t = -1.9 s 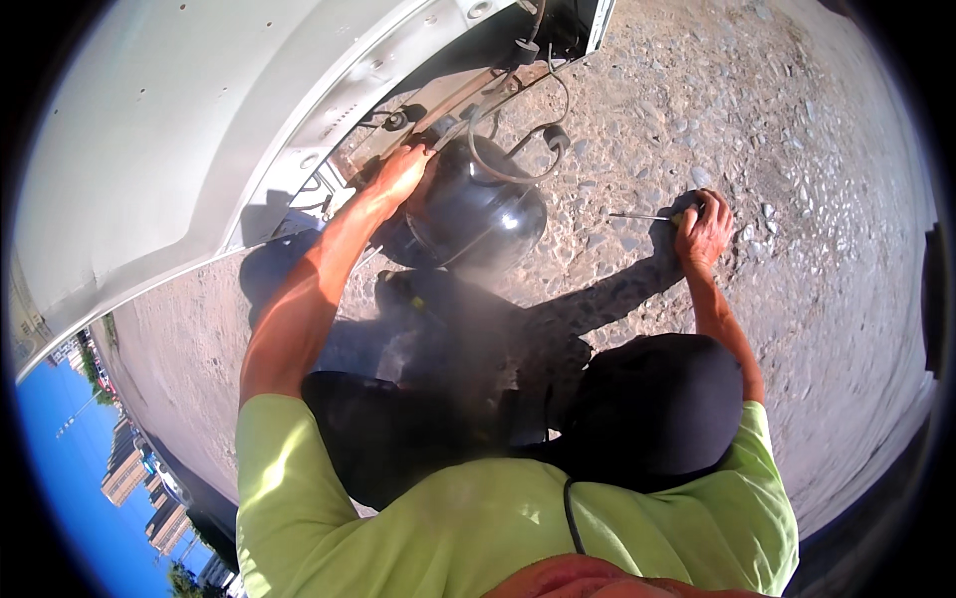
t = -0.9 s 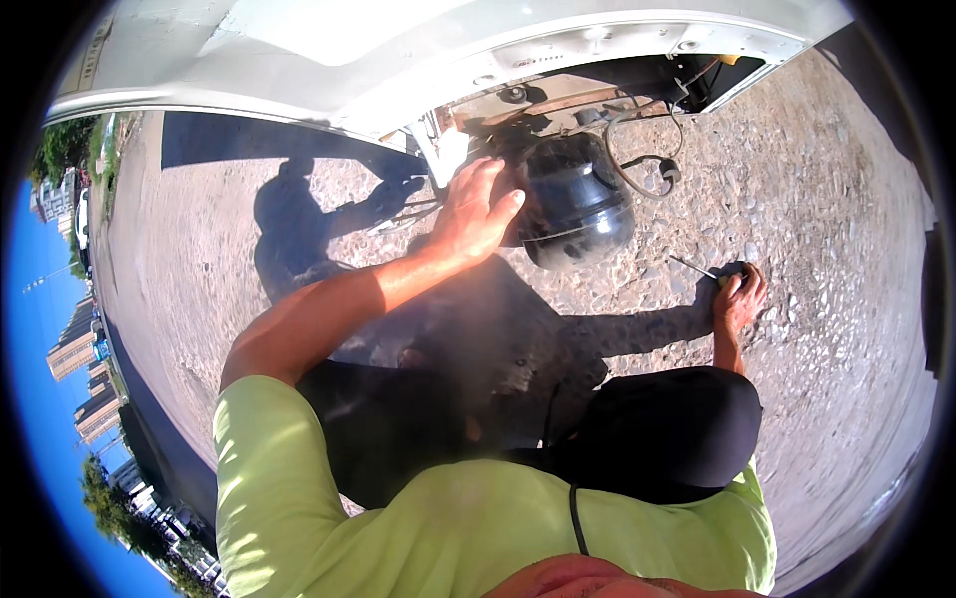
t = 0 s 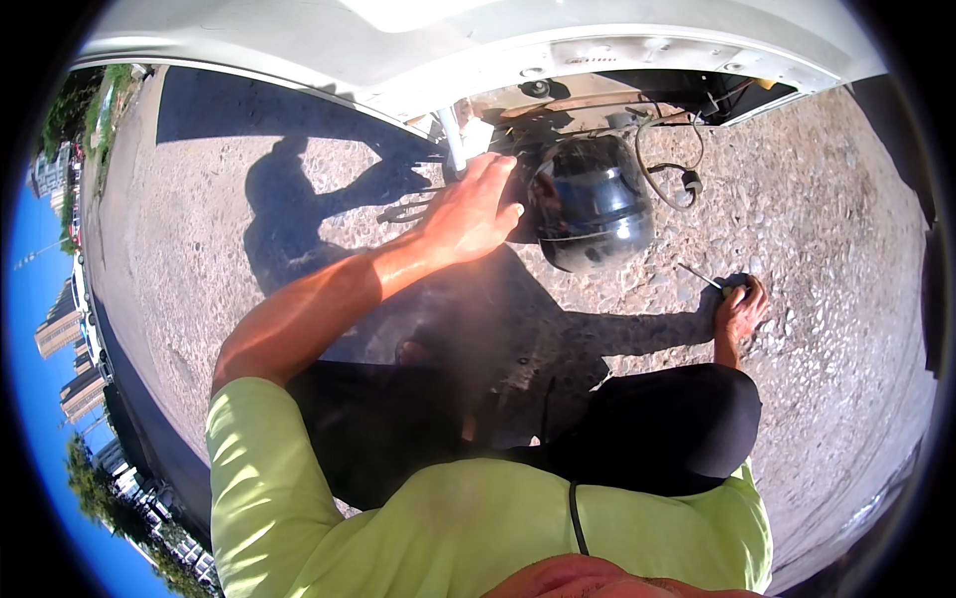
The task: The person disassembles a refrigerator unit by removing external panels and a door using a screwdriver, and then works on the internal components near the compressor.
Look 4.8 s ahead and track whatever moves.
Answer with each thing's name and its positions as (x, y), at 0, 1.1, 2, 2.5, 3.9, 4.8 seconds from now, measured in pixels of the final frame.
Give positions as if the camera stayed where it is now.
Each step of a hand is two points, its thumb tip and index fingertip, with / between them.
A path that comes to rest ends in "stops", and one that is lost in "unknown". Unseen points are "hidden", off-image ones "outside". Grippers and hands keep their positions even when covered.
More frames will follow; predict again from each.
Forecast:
yellow-handled screwdriver: (721, 289) (638, 176) (552, 123) (554, 123) (559, 117) (544, 106)
left hand: (513, 207)/(506, 158) (419, 216)/(407, 195) (425, 229)/(413, 207) stops
right hand: (742, 287)/(752, 277) (675, 206)/(669, 169) (564, 124)/(555, 105) (569, 125)/(561, 110) (577, 121)/(565, 103) (536, 77)/(541, 67)

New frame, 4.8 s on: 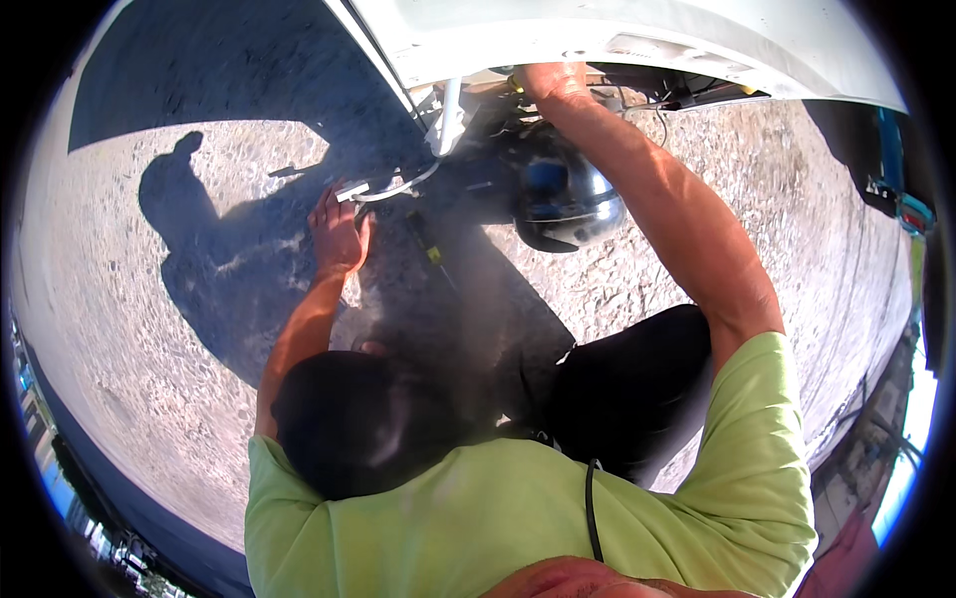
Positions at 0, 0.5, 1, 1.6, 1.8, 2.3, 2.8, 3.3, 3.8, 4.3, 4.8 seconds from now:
yellow-handled screwdriver: (517, 84) (513, 83) (508, 83) hidden hidden hidden hidden hidden (488, 108) (469, 102) (460, 100)
left hand: (367, 216)/(351, 189) (366, 214)/(347, 187) (368, 214)/(350, 189) (376, 216)/(359, 190) (463, 243)/(467, 212) (490, 113)/(497, 87) (485, 103)/(478, 93) (483, 100)/(474, 92) (503, 105)/(491, 94) (477, 100)/(453, 93) (453, 96)/(432, 88)
right hand: (514, 54)/(518, 44) (485, 66)/(475, 51) (500, 62)/(497, 47) (475, 50)/(479, 43) (472, 61)/(474, 57) (552, 105)/(550, 82) (711, 201)/(723, 187) stops

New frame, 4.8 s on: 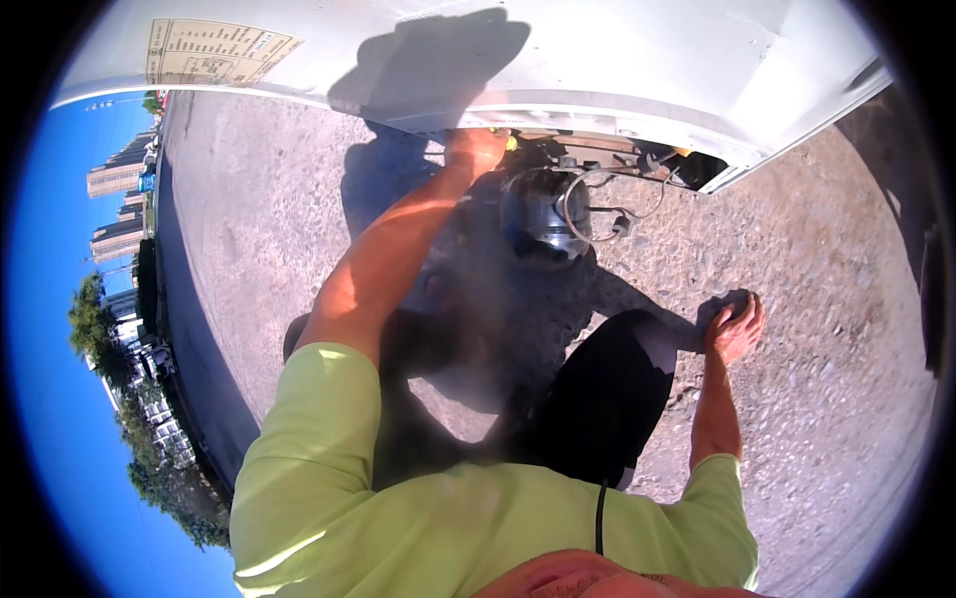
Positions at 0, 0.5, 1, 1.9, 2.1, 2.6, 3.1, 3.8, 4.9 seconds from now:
left hand: (499, 139)/(494, 130) (507, 127)/(496, 107) (511, 135)/(499, 131) (510, 138)/(501, 134) (510, 139)/(498, 138) (517, 143)/(502, 142) (520, 135)/(506, 138) (519, 136)/(511, 123) (523, 146)/(517, 130)

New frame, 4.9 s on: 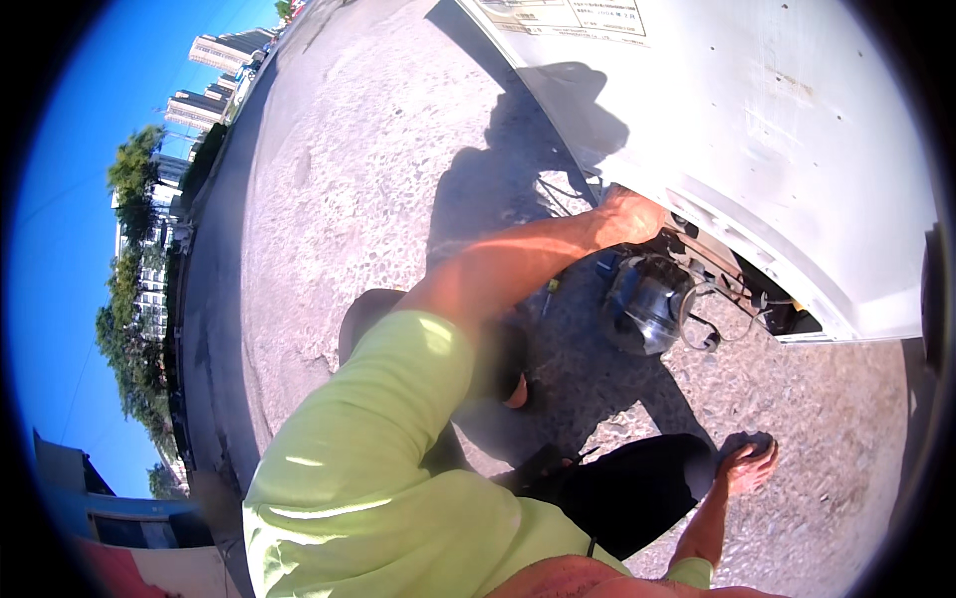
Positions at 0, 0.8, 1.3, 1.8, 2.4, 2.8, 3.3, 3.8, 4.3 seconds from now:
left hand: (656, 229)/(654, 212) (669, 216)/(650, 204) (658, 216)/(644, 208) (661, 221)/(647, 209) (653, 219)/(637, 214) (651, 222)/(634, 211) (651, 228)/(643, 214) (655, 224)/(648, 216) (666, 223)/(650, 206)

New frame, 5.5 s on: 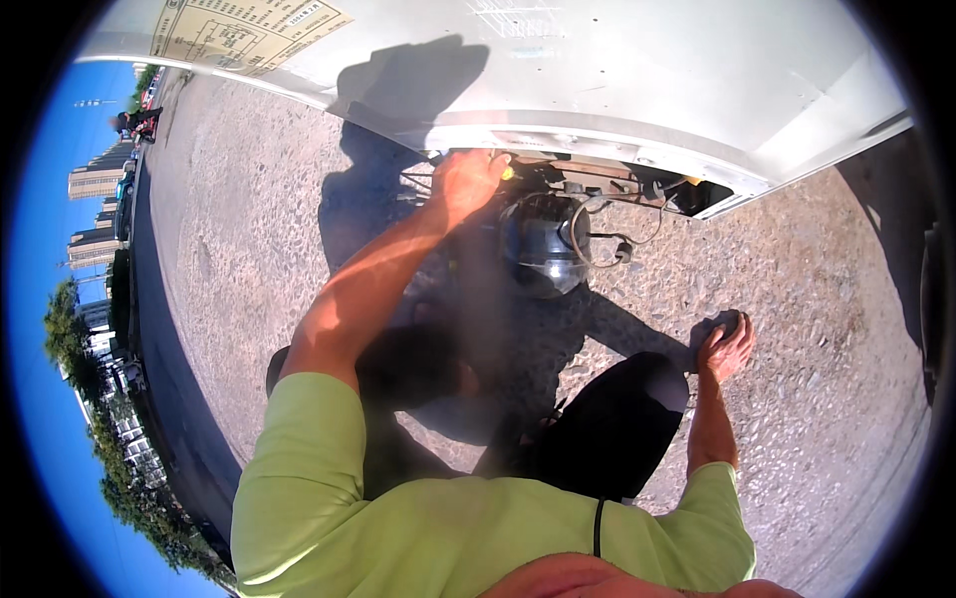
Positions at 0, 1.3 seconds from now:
left hand: (508, 159)/(487, 157) (426, 221)/(420, 215)
right hand: (724, 327)/(744, 313) (719, 306)/(730, 295)

